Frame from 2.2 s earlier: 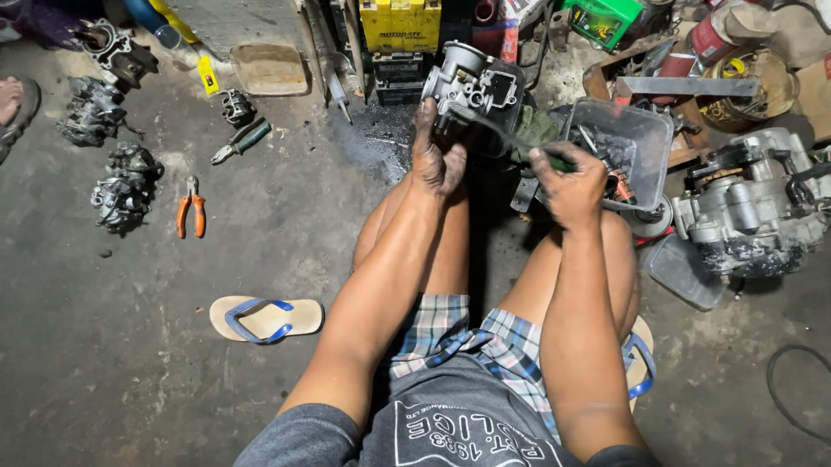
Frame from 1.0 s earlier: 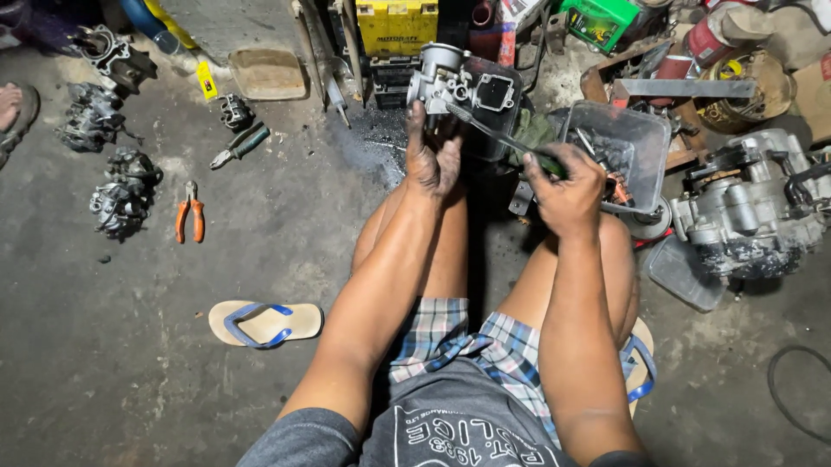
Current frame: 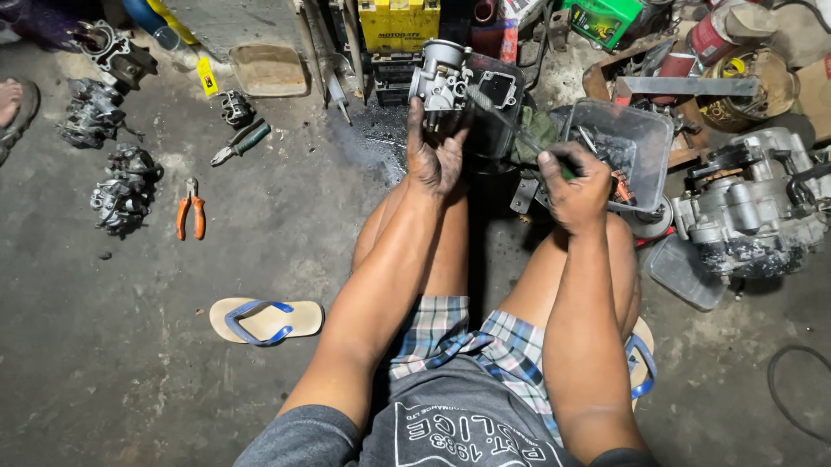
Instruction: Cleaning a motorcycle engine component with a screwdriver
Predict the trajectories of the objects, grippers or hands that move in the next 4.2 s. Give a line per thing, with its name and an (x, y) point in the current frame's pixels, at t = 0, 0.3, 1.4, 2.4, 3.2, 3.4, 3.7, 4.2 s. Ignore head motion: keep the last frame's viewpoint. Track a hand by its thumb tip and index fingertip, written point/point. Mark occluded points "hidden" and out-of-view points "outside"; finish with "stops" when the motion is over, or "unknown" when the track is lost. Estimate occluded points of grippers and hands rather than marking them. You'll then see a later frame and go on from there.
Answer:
green-handled wire brush: (523, 135) (511, 144) (516, 147) (535, 125) (517, 156) (521, 142) (543, 126) (529, 130)
left hand: (412, 95)/(438, 88) (415, 102)/(438, 95) (396, 98)/(439, 97) (392, 92)/(446, 82) (392, 103)/(446, 91) (404, 98)/(447, 87) (412, 93)/(448, 87) (419, 93)/(445, 84)
right hand: (544, 154)/(542, 160) (531, 162)/(535, 168) (539, 163)/(541, 167) (553, 147)/(549, 154) (526, 163)/(531, 162) (538, 156)/(539, 156) (565, 143)/(563, 149) (550, 149)/(552, 155)

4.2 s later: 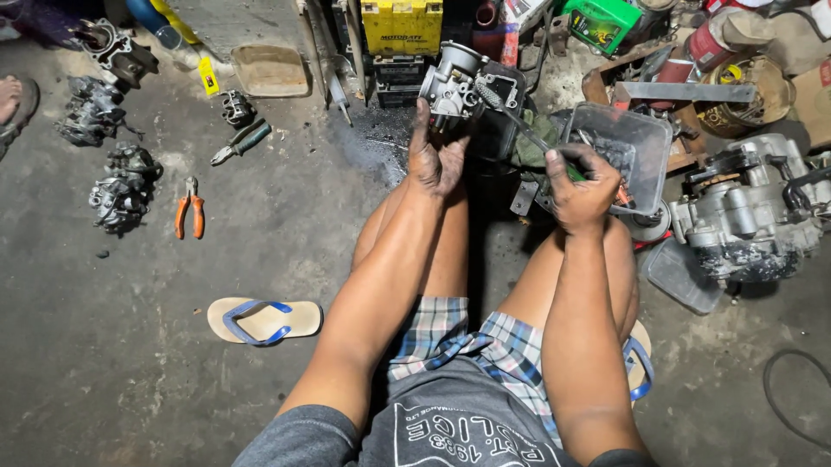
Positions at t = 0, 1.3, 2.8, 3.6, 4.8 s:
left hand: (422, 94)/(448, 86) (431, 99)/(417, 93) (427, 102)/(413, 98) (435, 106)/(416, 97) (424, 97)/(428, 87)

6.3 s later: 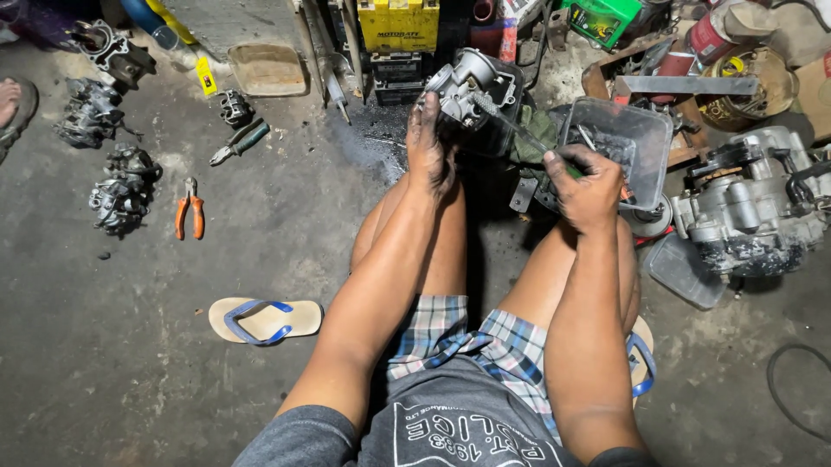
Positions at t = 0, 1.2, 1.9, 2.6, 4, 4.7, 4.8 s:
green-handled wire brush: (528, 135) (545, 111) (550, 109) (547, 116) (537, 118) (535, 119) (530, 119)
left hand: (427, 97)/(430, 89) (438, 104)/(430, 85) (455, 110)/(428, 81) (470, 117)/(433, 78) (430, 97)/(448, 97) (432, 96)/(444, 91) (439, 94)/(444, 87)
right hand: (550, 155)/(552, 159) (559, 139)/(564, 138) (570, 140)/(572, 130) (561, 136)/(565, 122) (559, 137)/(560, 132) (563, 141)/(561, 136) (553, 142)/(551, 138)

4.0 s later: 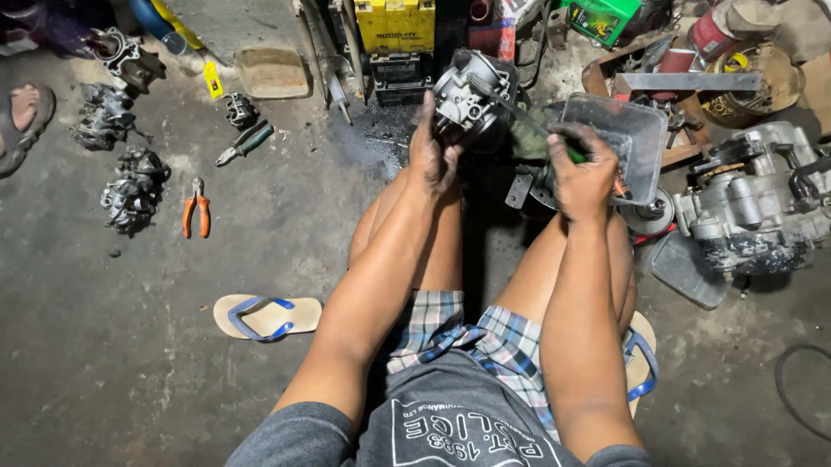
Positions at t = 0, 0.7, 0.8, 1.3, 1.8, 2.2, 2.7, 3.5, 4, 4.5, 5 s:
silver metal carburetor: (466, 96) (464, 94) (465, 96) (463, 97) (440, 91) (437, 95) (449, 94) (443, 102) (450, 104) (453, 105) (446, 100)
green-handled wire brush: (528, 119) (526, 121) (521, 120) (522, 121) (524, 139) (508, 159) (516, 126) (531, 123) (504, 122) stops
left hand: (423, 101)/(442, 101) (425, 100)/(437, 95) (432, 98)/(437, 91) (424, 96)/(435, 89) (406, 98)/(438, 90) (402, 96)/(440, 102) (418, 111)/(425, 87) (396, 98)/(446, 102) (422, 97)/(456, 107) (421, 98)/(458, 110) (416, 88)/(451, 84)
right hand: (551, 138)/(551, 133) (555, 142)/(552, 136) (545, 143)/(542, 138) (546, 141)/(541, 133) (536, 155)/(537, 146) (511, 167)/(518, 164) (529, 142)/(536, 140) (549, 136)/(551, 138) (524, 138)/(524, 140) (520, 137)/(522, 140) (527, 143)/(532, 148)

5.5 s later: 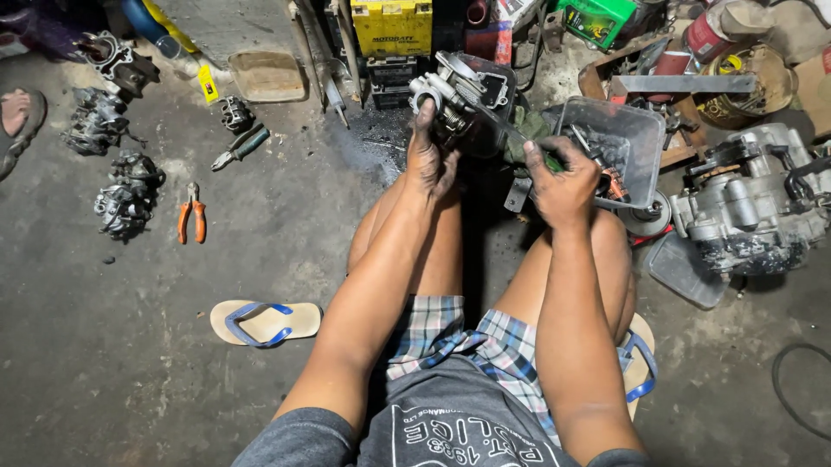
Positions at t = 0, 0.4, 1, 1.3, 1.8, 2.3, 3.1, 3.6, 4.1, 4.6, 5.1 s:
silver metal carburetor: (447, 97) (460, 97) (465, 103) (451, 98) (438, 100) (440, 100) (463, 112) (444, 107) (449, 112) stops
green-handled wire brush: (509, 130) (508, 127) (512, 126) (516, 133) (537, 130) (509, 163) (517, 138) (524, 131) (519, 131) stops
left hand: (431, 96)/(442, 86) (446, 107)/(440, 99) (451, 108)/(445, 97) (428, 97)/(436, 92) (409, 94)/(431, 87) (388, 95)/(441, 85) (413, 89)/(466, 100) (396, 103)/(452, 107) (406, 101)/(461, 113) stops
right hand: (531, 147)/(535, 151) (526, 143)/(526, 149) (526, 142)/(527, 146) (535, 149)/(541, 151) (554, 144)/(554, 151) (513, 171)/(522, 172) (524, 143)/(525, 149) (544, 144)/(547, 152) (540, 146)/(542, 152) stops

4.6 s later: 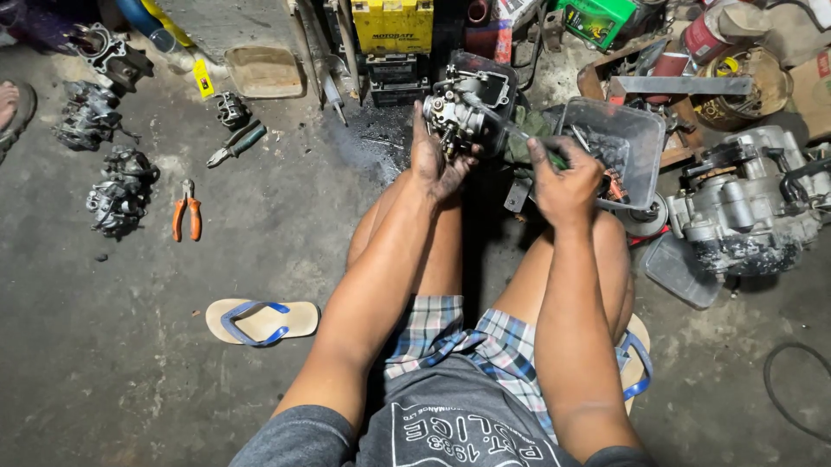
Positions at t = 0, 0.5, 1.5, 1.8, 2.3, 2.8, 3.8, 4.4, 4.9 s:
silver metal carburetor: (456, 113) (459, 111) (453, 113) (456, 111) (456, 111) (450, 108) (499, 111) stops
green-handled wire brush: (518, 131) (521, 133) (514, 133) (508, 144) (510, 150) (525, 126) (592, 101) (581, 101) (572, 103)
left hand: (413, 96)/(469, 111) (416, 97)/(470, 114) (412, 95)/(469, 109) (414, 94)/(470, 110) (414, 97)/(470, 112) (407, 97)/(466, 101) (507, 137)/(476, 99) (495, 135)/(467, 97) (499, 135)/(466, 98)
right hand: (536, 144)/(536, 150) (539, 144)/(541, 151) (531, 143)/(531, 157) (521, 149)/(523, 166) (520, 148)/(514, 173) (545, 142)/(537, 165) (533, 132)/(549, 124) (540, 147)/(535, 136) (523, 155)/(533, 135)

